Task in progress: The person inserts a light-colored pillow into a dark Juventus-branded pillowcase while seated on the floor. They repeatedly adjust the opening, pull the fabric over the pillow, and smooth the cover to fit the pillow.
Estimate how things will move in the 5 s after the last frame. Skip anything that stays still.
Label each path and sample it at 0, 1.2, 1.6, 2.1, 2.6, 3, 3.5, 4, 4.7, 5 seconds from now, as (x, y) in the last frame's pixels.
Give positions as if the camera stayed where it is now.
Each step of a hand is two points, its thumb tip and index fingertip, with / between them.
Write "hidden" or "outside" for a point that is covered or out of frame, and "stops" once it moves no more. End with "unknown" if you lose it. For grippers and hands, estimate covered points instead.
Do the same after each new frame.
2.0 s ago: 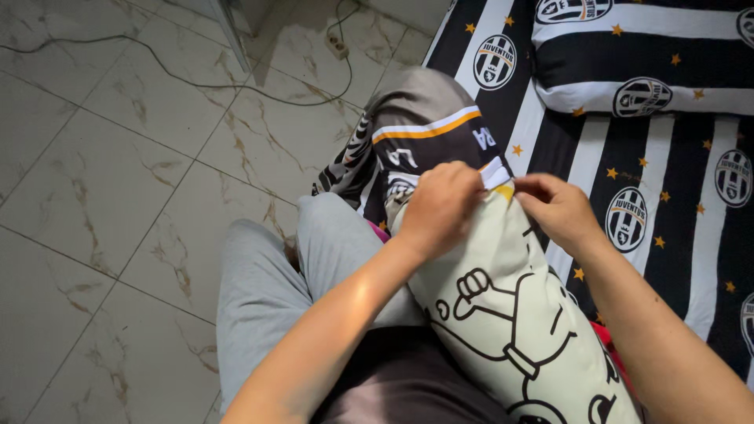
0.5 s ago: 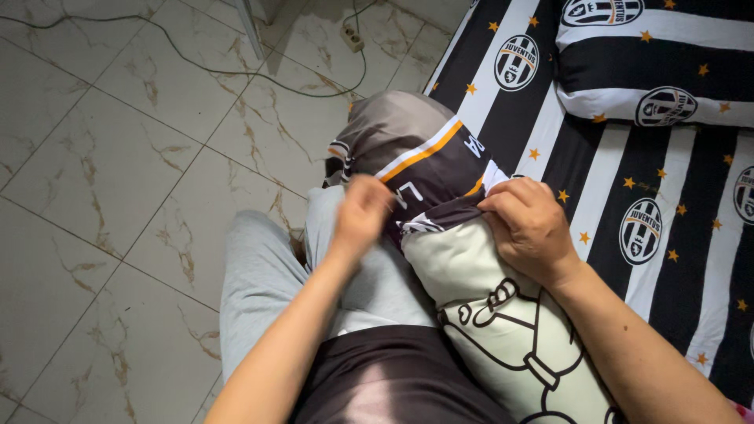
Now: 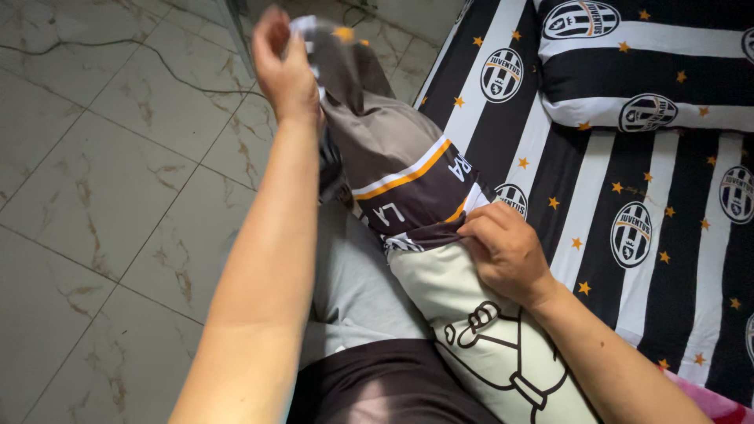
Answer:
light cartoon-print bolster pillow: (489, 324) (493, 327) (533, 311) (524, 320) (505, 325) (495, 322) (496, 324) (489, 319) (483, 317) (497, 326)
dark Juventus pillowcase: (389, 153) (428, 180) (432, 140) (430, 147) (404, 147) (400, 142) (400, 149) (398, 149) (394, 154) (393, 159)
left hand: (302, 43)/(287, 29) (417, 115)/(412, 105) (451, 226)/(441, 197) (436, 204)/(429, 206) (397, 195)/(393, 196) (415, 191)/(408, 175) (421, 216)/(418, 214) (426, 216)/(419, 215) (421, 224)/(417, 219) (418, 215)/(414, 211)
right hand: (466, 237)/(465, 231) (480, 233)/(480, 227) (538, 191)/(539, 184) (526, 255)/(508, 257) (481, 258)/(474, 219) (412, 248)/(425, 188) (420, 248)/(437, 234) (410, 220)/(410, 205) (386, 199)/(396, 190) (429, 262)/(431, 244)

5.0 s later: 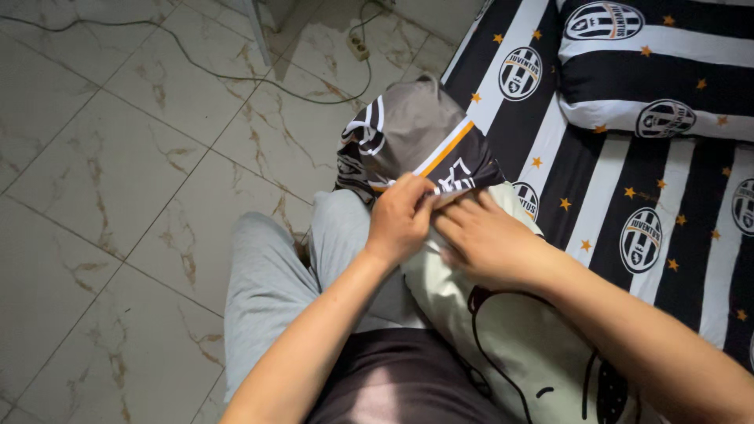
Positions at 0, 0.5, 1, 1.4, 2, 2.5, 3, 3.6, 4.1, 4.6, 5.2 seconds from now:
light cartoon-print bolster pillow: (512, 306) (521, 301) (525, 299) (521, 302) (509, 302) (491, 296) (488, 301) (503, 304) (507, 308) (501, 298) (513, 327)
dark Juventus pillowcase: (415, 139) (420, 136) (431, 132) (421, 114) (421, 126) (410, 107) (413, 127) (419, 141) (424, 152) (407, 149) (435, 141)
left hand: (437, 195)/(433, 191) (407, 212)/(394, 187) (411, 196)/(409, 191) (447, 181)/(440, 176) (393, 160)/(389, 159) (451, 127)/(430, 128) (460, 192)/(448, 184) (439, 228)/(425, 217) (381, 148)/(364, 160) (366, 160)/(353, 163) (397, 193)/(390, 171)
right hand: (446, 243)/(448, 225) (495, 164)/(497, 152) (511, 179)/(502, 174) (500, 213)/(496, 211) (407, 251)/(413, 186) (415, 167)/(422, 152) (387, 158)/(386, 132) (422, 186)/(424, 157) (431, 224)/(427, 192) (491, 159)/(473, 176) (469, 225)/(496, 153)

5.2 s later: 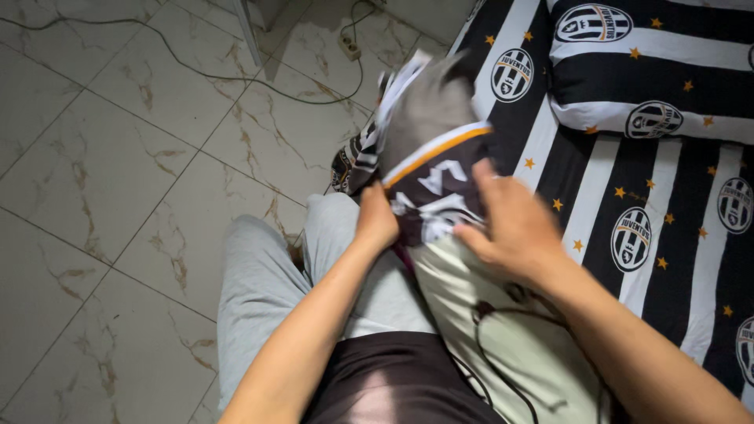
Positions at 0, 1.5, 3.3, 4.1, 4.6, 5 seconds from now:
light cartoon-print bolster pillow: (507, 324) (528, 328) (508, 331) (493, 331) (477, 333) (471, 323)
dark Juventus pillowcase: (430, 141) (412, 176) (401, 156) (395, 155) (391, 160) (389, 162)
left hand: (391, 192)/(385, 171) (446, 275)/(436, 275) (453, 210)/(451, 206) (456, 208)/(455, 199) (470, 217)/(467, 214) (453, 213)/(452, 207)
right hand: (463, 224)/(490, 152) (514, 218)/(506, 208) (476, 257)/(468, 223) (428, 184)/(423, 176) (437, 124)/(435, 124) (397, 137)/(397, 135)

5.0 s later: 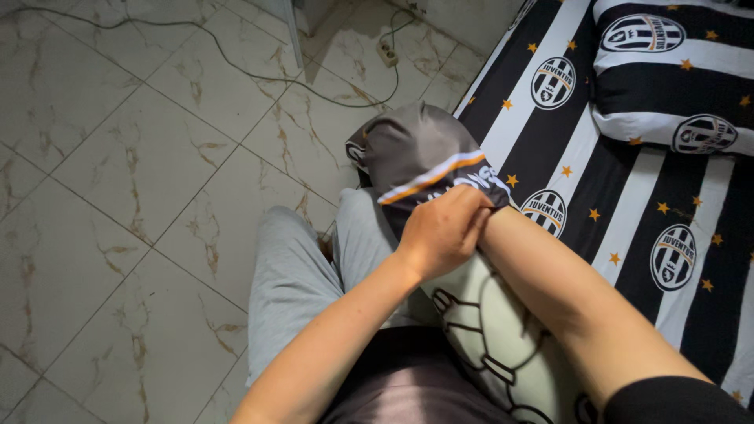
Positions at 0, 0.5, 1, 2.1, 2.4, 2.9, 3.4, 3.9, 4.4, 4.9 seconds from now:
light cartoon-print bolster pillow: (495, 324) (523, 333) (510, 342) (533, 321) (567, 332) (532, 333) (525, 322) (533, 311) (536, 318) (539, 338)
dark Juventus pillowcase: (422, 159) (432, 154) (424, 170) (426, 165) (515, 127) (444, 138) (442, 124) (442, 126) (441, 134) (452, 139)
left hand: (485, 212)/(484, 207) (506, 218)/(502, 213) (505, 236)/(504, 231) (494, 224)/(496, 222) (468, 259)/(472, 257) (466, 228)/(466, 197) (477, 174)/(471, 169) (478, 187)/(468, 178) (512, 192)/(512, 186) (479, 206)/(472, 206)
right hand: (430, 136)/(430, 134) (473, 221)/(471, 218) (474, 217)/(474, 215) (515, 209)/(510, 186) (585, 254)/(610, 176) (484, 253)/(497, 202) (477, 240)/(489, 191) (506, 167)/(510, 162) (524, 194)/(535, 192) (494, 256)/(502, 223)

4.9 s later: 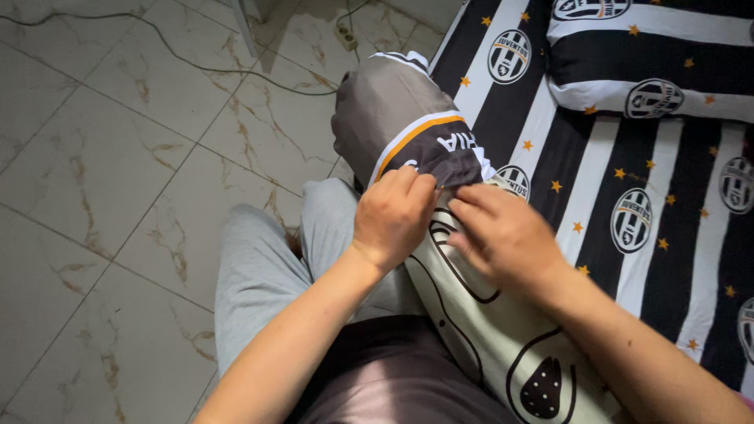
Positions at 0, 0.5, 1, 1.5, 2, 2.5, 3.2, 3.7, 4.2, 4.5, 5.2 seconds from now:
light cartoon-print bolster pillow: (501, 318) (500, 320) (509, 321) (519, 307) (526, 309) (545, 284) (501, 296) (488, 289) (483, 277) (474, 277) (473, 277)
dark Juventus pillowcase: (401, 127) (392, 124) (396, 138) (387, 138) (384, 169) (401, 132) (372, 124) (375, 115) (373, 109) (372, 113) (370, 117)
left hand: (435, 192)/(427, 194) (458, 196)/(456, 192) (456, 243)/(462, 233) (430, 232)/(427, 225) (426, 295)/(425, 289) (439, 260)/(444, 252) (399, 182)/(392, 162) (387, 158)/(383, 154) (386, 148)/(382, 145) (393, 164)/(392, 159) (404, 167)/(404, 163)
right hand: (454, 241)/(458, 207) (407, 219)/(420, 194) (409, 236)/(420, 203) (516, 188)/(504, 180) (489, 189)/(467, 193) (543, 188)/(535, 149) (424, 228)/(416, 184) (402, 230)/(396, 173) (385, 194)/(396, 175) (387, 184)/(395, 181) (374, 152)/(383, 155)

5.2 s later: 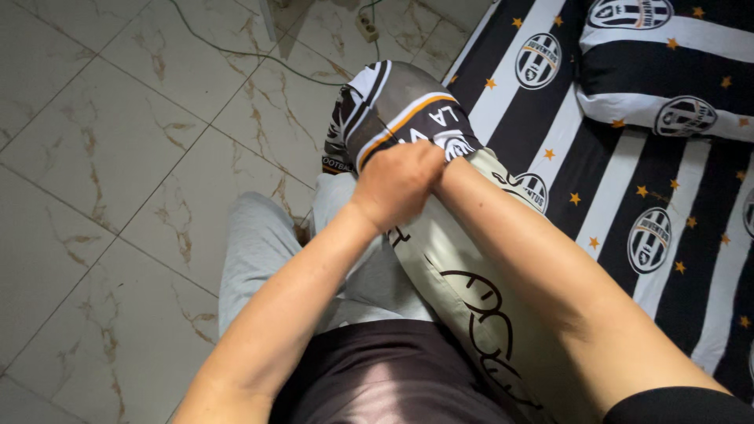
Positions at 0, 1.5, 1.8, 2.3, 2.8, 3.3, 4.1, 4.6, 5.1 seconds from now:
light cartoon-print bolster pillow: (489, 289) (515, 307) (522, 298) (537, 301) (497, 288) (495, 293) (503, 294) (478, 276) (474, 289)
dark Juventus pillowcase: (398, 115) (402, 135) (396, 134) (440, 122) (385, 119) (385, 109) (390, 102) (372, 105) (392, 129)
left hand: (431, 171)/(432, 167) (439, 212)/(430, 212) (420, 211)/(413, 209) (425, 240)/(422, 237) (387, 189)/(374, 167) (393, 146)/(393, 138) (417, 157)/(418, 150) (429, 155)/(428, 147) (446, 199)/(445, 195)
right hand: (397, 151)/(406, 154) (433, 241)/(436, 226) (506, 173)/(506, 157) (541, 231)/(542, 172) (438, 228)/(449, 170) (436, 230)/(449, 173) (430, 229)/(441, 174) (386, 155)/(396, 148) (371, 163)/(378, 157)

